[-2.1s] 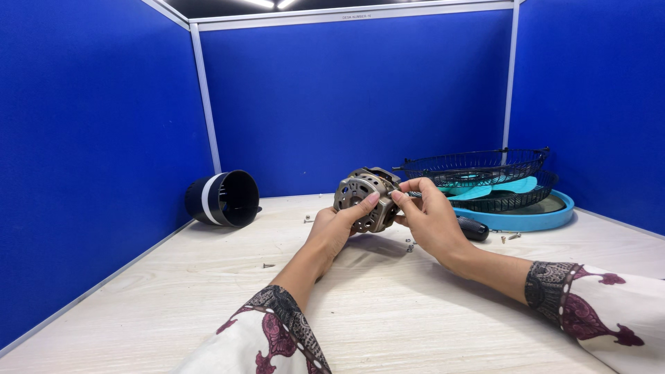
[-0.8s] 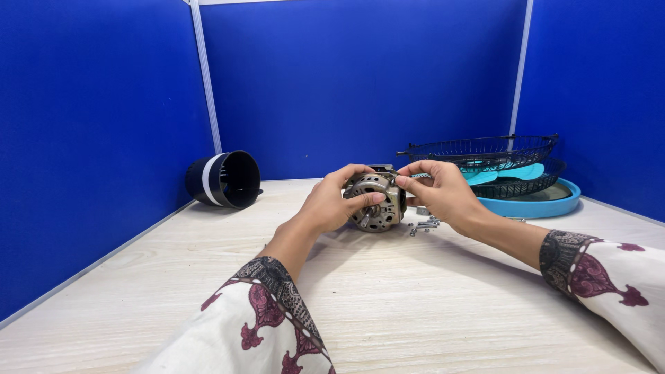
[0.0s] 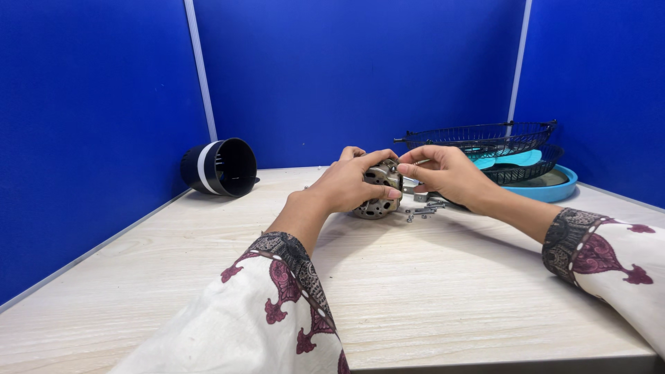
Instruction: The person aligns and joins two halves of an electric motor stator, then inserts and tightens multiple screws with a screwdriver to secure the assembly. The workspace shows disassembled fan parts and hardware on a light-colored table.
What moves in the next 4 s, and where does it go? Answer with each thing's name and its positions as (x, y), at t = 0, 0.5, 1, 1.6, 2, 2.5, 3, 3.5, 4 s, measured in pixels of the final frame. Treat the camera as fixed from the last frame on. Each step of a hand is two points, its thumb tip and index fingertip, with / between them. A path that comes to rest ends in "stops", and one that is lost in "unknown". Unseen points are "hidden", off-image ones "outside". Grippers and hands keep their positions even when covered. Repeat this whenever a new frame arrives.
left hand: (402, 200)/(393, 155) (401, 201)/(394, 159) (399, 202)/(392, 159) (399, 203)/(385, 163) (396, 210)/(382, 164) (394, 207)/(381, 170) (396, 207)/(383, 168) stops
right hand: (401, 169)/(400, 167) (413, 224)/(406, 223) (410, 212)/(406, 213) (400, 172)/(396, 165) (396, 173)/(389, 167) (395, 175)/(388, 169) (395, 171)/(388, 166) (393, 172)/(390, 162) (390, 177)/(392, 171)

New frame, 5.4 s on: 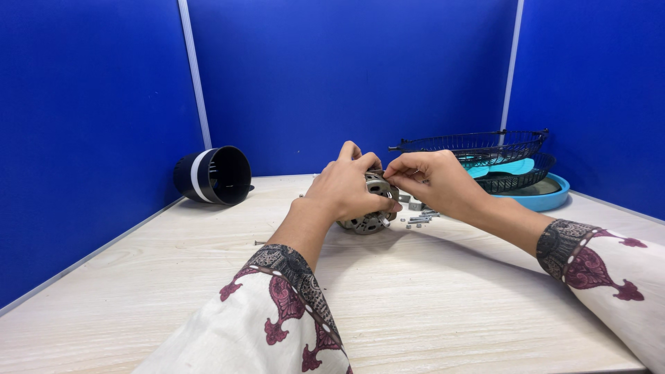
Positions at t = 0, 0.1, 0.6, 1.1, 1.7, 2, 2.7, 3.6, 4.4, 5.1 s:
black-handled screwdriver: hidden hidden hidden (425, 199) (425, 199) (425, 199) (425, 199) (433, 202) (450, 152) (452, 156)
left hand: (398, 214)/(378, 172) (396, 214)/(378, 175) (397, 212)/(378, 173) (397, 213)/(379, 176) (395, 216)/(377, 174) (394, 217)/(377, 172) (394, 217)/(378, 174) (390, 219)/(381, 174) (387, 198)/(362, 155) (385, 190)/(363, 166)
right hand: (390, 180)/(383, 172) (390, 183)/(383, 177) (397, 181)/(390, 176) (397, 180)/(397, 166) (388, 181)/(388, 171) (391, 181)/(390, 172) (402, 183)/(392, 165) (408, 188)/(406, 180) (456, 141)/(445, 154) (483, 132)/(484, 143)

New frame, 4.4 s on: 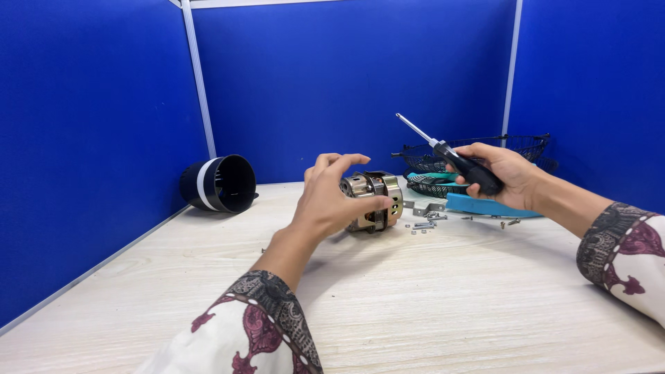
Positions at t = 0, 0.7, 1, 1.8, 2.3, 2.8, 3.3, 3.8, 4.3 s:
black-handled screwdriver: (453, 158) (456, 162) (452, 166) (446, 174) (446, 176) (446, 174) (443, 172) (445, 166) (443, 163)
left hand: (393, 205)/(367, 163) (390, 197)/(367, 173) (388, 197)/(367, 172) (372, 184)/(359, 167) (363, 188)/(363, 188) (363, 188)/(364, 191) (364, 189)/(365, 190) (358, 194)/(359, 190) (357, 195)/(355, 193)
right hand: (460, 147)/(449, 160) (486, 138)/(487, 149) (482, 140)/(483, 149) (479, 152)/(482, 162) (478, 154)/(481, 163) (479, 152)/(483, 161) (474, 148)/(477, 162) (492, 125)/(488, 136) (496, 120)/(490, 137)

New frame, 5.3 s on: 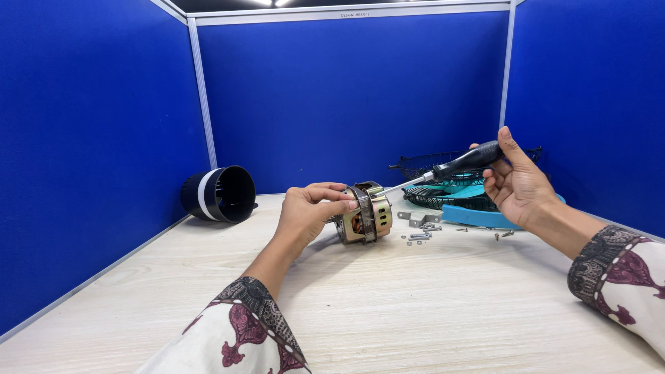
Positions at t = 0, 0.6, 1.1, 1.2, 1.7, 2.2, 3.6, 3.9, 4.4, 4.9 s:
right hand: (502, 129)/(489, 153) (490, 131)/(497, 140) (501, 142)/(501, 130) (496, 135)/(501, 134) (498, 138)/(496, 132) (503, 148)/(502, 129) (499, 146)/(492, 129) (488, 138)/(494, 139) (498, 137)/(491, 128) (492, 133)/(493, 132)

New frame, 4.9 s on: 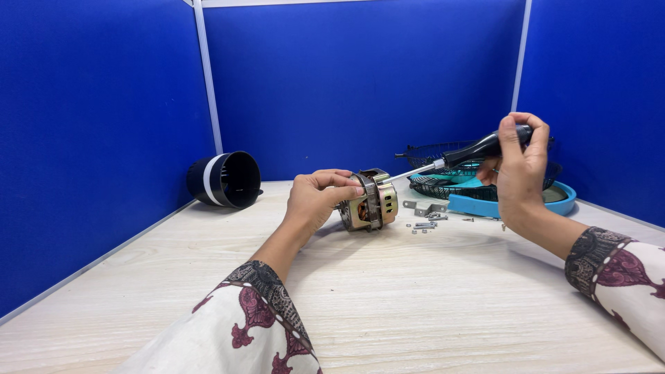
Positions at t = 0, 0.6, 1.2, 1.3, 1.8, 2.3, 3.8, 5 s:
right hand: (508, 120)/(508, 119) (507, 126)/(514, 107) (488, 128)/(492, 123) (489, 125)/(496, 130) (498, 134)/(510, 114) (500, 137)/(508, 117) (490, 129)/(513, 131) (500, 130)/(495, 132)

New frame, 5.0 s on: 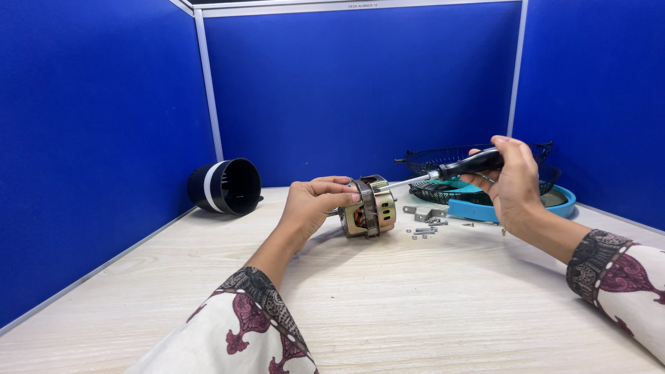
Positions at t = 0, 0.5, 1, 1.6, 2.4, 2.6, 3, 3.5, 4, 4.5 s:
black-handled screwdriver: (445, 171) (445, 161) stops
right hand: (498, 137)/(493, 139) (497, 137)/(506, 121) (498, 128)/(509, 113) (505, 131)/(501, 115) (493, 131)/(507, 123) (496, 137)/(507, 131) (490, 130)/(511, 122) (501, 132)/(509, 123) (487, 133)/(503, 130) (482, 125)/(510, 126)

